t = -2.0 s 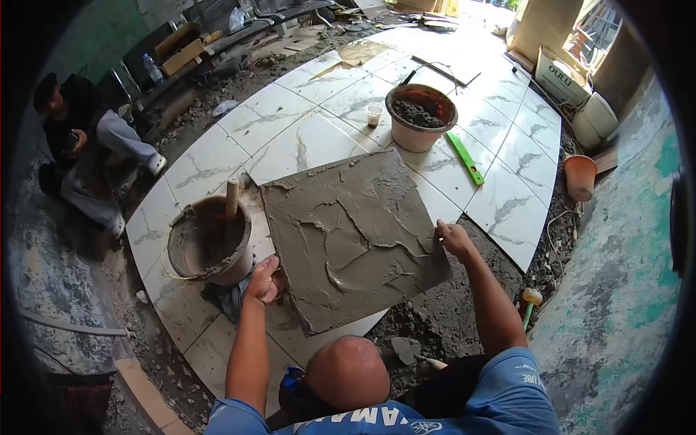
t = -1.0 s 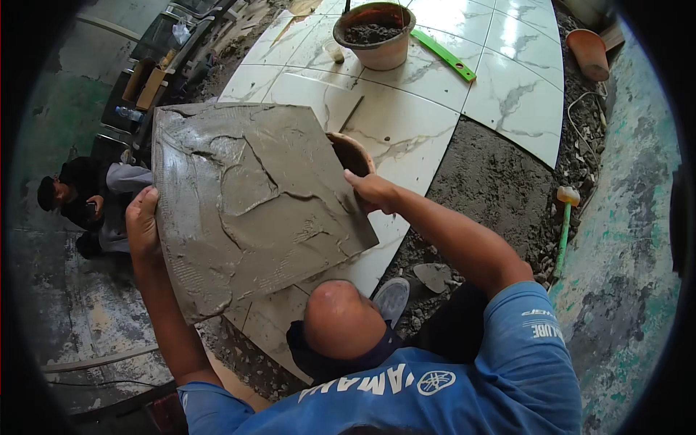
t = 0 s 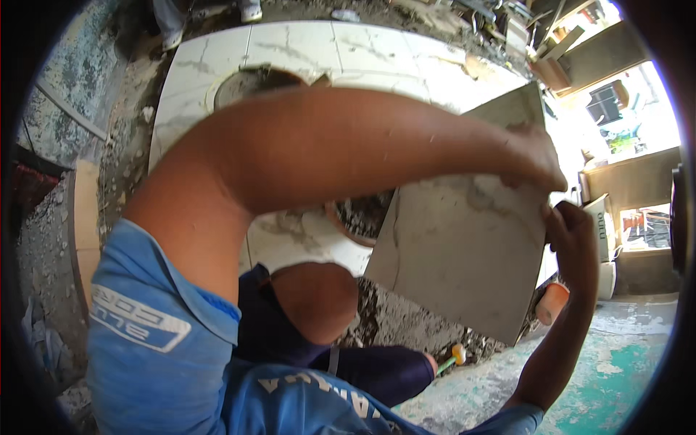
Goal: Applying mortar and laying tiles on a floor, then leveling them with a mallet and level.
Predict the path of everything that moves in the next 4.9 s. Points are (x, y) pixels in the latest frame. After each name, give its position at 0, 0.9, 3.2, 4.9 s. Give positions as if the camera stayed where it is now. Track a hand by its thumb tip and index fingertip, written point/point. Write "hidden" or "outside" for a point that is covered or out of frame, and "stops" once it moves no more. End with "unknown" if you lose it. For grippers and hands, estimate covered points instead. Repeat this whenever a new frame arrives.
white marble-pattern tile with mortared back: (468, 223) (495, 226) (429, 321) (423, 310)
left hand: (554, 189)/(527, 180) (549, 192)/(546, 170) (429, 265)/(425, 262) (465, 301)/(467, 297)
right hand: (541, 208)/(549, 236) (380, 310)/(384, 309) (452, 364)/(450, 364) (372, 353)/(369, 350)

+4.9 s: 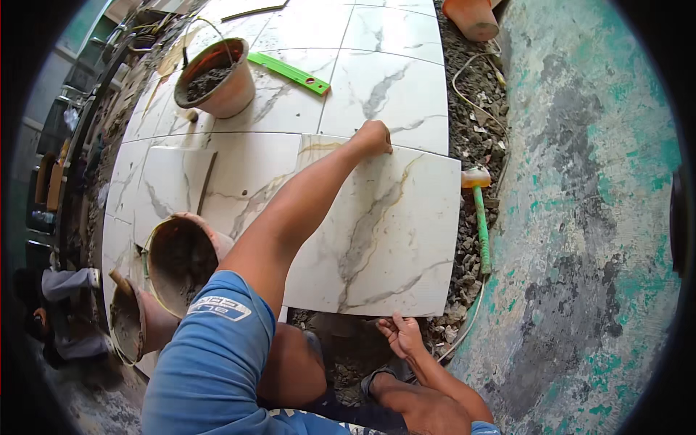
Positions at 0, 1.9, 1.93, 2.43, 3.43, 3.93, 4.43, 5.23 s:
rubber mallet with green handle and amber head: (478, 203) (478, 203) (478, 203) (478, 203) (478, 203) (471, 199) (355, 180) (386, 223)
left hand: (390, 154)/(387, 147) (393, 149)/(388, 145) (394, 149)/(388, 145) (395, 150)/(385, 144) (336, 200)/(333, 158) (323, 205)/(330, 162) unknown
right hand: (397, 312)/(390, 314) (397, 291)/(393, 295) (396, 291)/(392, 296) (397, 289)/(393, 292) (439, 254)/(447, 262) (473, 233)/(476, 235) (369, 233)/(377, 225) (406, 276)/(414, 266)

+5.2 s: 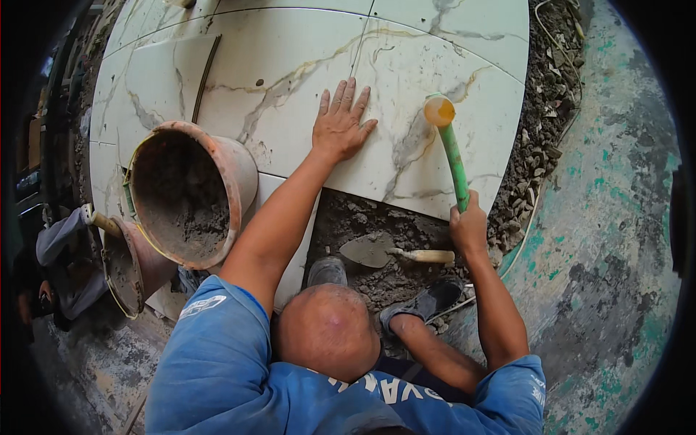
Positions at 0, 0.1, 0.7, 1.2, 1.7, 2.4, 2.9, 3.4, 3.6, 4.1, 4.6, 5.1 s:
rubber mallet with green handle and amber head: (449, 141) (440, 158) (444, 185) (468, 151) (483, 114) (436, 72) (441, 89) (480, 83) (453, 103) (475, 122) (468, 145) (468, 151)
left hand: (375, 122)/(365, 88) (374, 121)/(364, 87) (377, 115)/(349, 84) (377, 117)/(346, 84) (379, 119)/(344, 87) (383, 116)/(347, 87) (395, 162)/(369, 111) (394, 142)/(367, 105) (404, 72)/(383, 37) (409, 68)/(393, 25) (405, 73)/(390, 26) (409, 74)/(393, 27)
right hand: (455, 207)/(465, 197) (456, 214)/(465, 204) (455, 235)/(466, 222) (475, 214)/(485, 205) (500, 170)/(508, 163) (477, 129)/(483, 123) (469, 151)/(477, 139) (471, 149)/(479, 140) (464, 163)/(472, 156) (480, 181)/(488, 178) (474, 206)/(484, 202) (476, 203)/(484, 202)

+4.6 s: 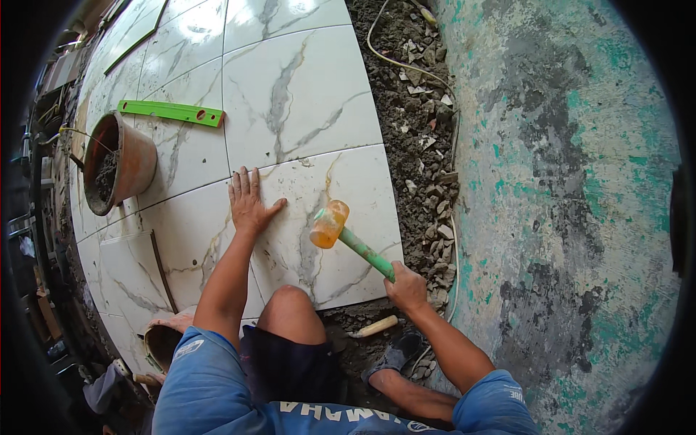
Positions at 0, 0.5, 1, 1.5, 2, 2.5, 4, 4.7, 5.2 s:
rubber mallet with green handle and amber head: (351, 239) (350, 248) (366, 292) (366, 303) (380, 311) (386, 276) (361, 257) (354, 266) (336, 235)
left hand: (283, 201)/(252, 168) (287, 199)/(255, 167) (307, 199)/(279, 158) (308, 198)/(281, 158) (315, 200)/(283, 157) (314, 201)/(284, 158) unknown
right hand: (387, 278)/(394, 269) (387, 275)/(394, 270) (402, 313)/(407, 304) (405, 322)/(408, 314) (404, 320)/(410, 315) (408, 307)/(413, 301) (396, 282)/(400, 276) (386, 281)/(393, 276) (367, 270)/(371, 261)

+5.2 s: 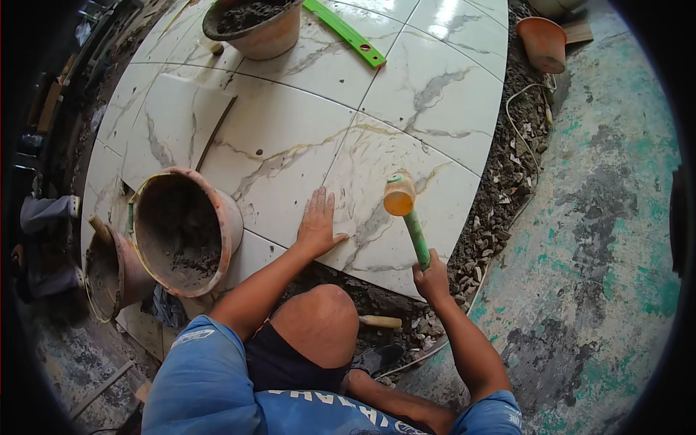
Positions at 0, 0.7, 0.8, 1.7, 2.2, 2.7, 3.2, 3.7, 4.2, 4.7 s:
rubber mallet with green handle and amber head: (410, 219) (407, 132) (395, 137) (386, 201) (380, 208) (386, 173) (419, 218) (404, 235) (404, 229) (413, 259)
left hand: (344, 234)/(328, 192) (323, 258)/(328, 218) (322, 258)/(327, 219) (301, 243)/(322, 211) (302, 234)/(329, 195) (301, 233)/(329, 195) (298, 235)/(327, 193) (297, 235)/(325, 193) (300, 234)/(327, 194) (303, 232)/(330, 194)
right hand: (417, 264)/(424, 258) (399, 199)/(407, 192) (392, 197)/(398, 191) (395, 250)/(402, 241) (397, 262)/(405, 252) (399, 232)/(408, 221) (422, 261)/(432, 253) (434, 264)/(439, 258) (428, 267)/(433, 258) (420, 298)/(423, 292)

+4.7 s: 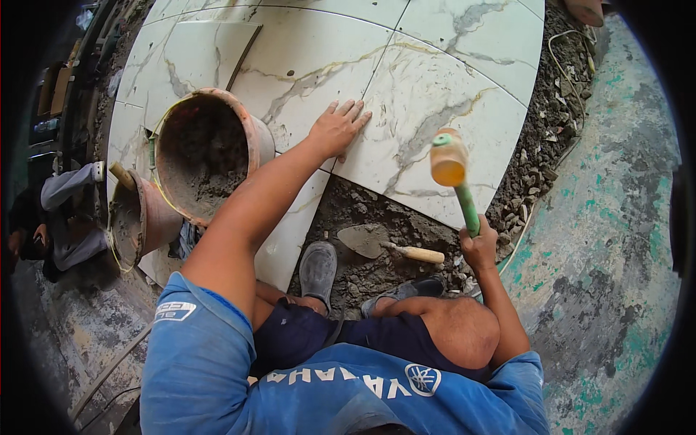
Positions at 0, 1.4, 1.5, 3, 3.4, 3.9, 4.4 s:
rubber mallet with green handle and amber head: (459, 185) (488, 217) (479, 195) (553, 156) (553, 156) (562, 153) (417, 164)
left hand: (340, 155)/(369, 113) (384, 91)/(402, 35) (384, 91)/(402, 34) (378, 132)/(358, 96) (360, 195)/(334, 162) (359, 188)/(338, 162) unknown
right hand: (465, 231)/(469, 225) (472, 238)/(476, 237) (469, 239)/(473, 237) (499, 115)/(523, 110) (506, 120)/(527, 111) (542, 186)/(555, 188) (421, 209)/(432, 205)

